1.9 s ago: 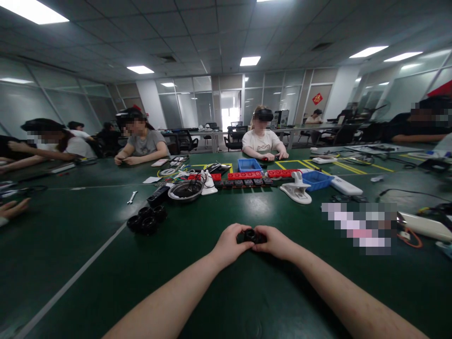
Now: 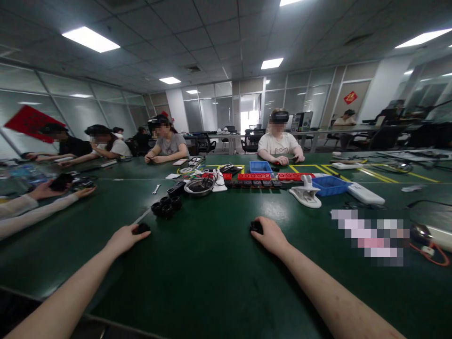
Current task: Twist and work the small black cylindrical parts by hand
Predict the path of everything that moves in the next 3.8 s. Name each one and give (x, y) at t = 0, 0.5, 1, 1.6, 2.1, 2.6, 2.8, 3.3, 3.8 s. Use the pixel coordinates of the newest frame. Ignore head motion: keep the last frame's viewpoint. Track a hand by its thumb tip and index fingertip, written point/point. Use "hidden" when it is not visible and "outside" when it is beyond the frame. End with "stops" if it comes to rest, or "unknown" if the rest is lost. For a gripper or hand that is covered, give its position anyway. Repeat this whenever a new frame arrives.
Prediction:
small black cylindrical part: (141, 228) (153, 220) (153, 220) (153, 220) (153, 220) (150, 217) (149, 216) (147, 214) (152, 218)
small black cylindrical part: (256, 227) (255, 225) (246, 226) (233, 232) (188, 222) (145, 212) (151, 212) hidden hidden
left hand: (149, 231)/(142, 228) (158, 219)/(142, 208) (247, 234)/(251, 214) (239, 240)/(241, 232) (136, 247)/(140, 237) (151, 213)/(146, 204) (157, 215)/(155, 203) (153, 215)/(148, 206) (159, 218)/(156, 213)
right hand: (254, 232)/(254, 224) (255, 224)/(255, 216) (255, 222)/(256, 231) (255, 226)/(254, 231) stops

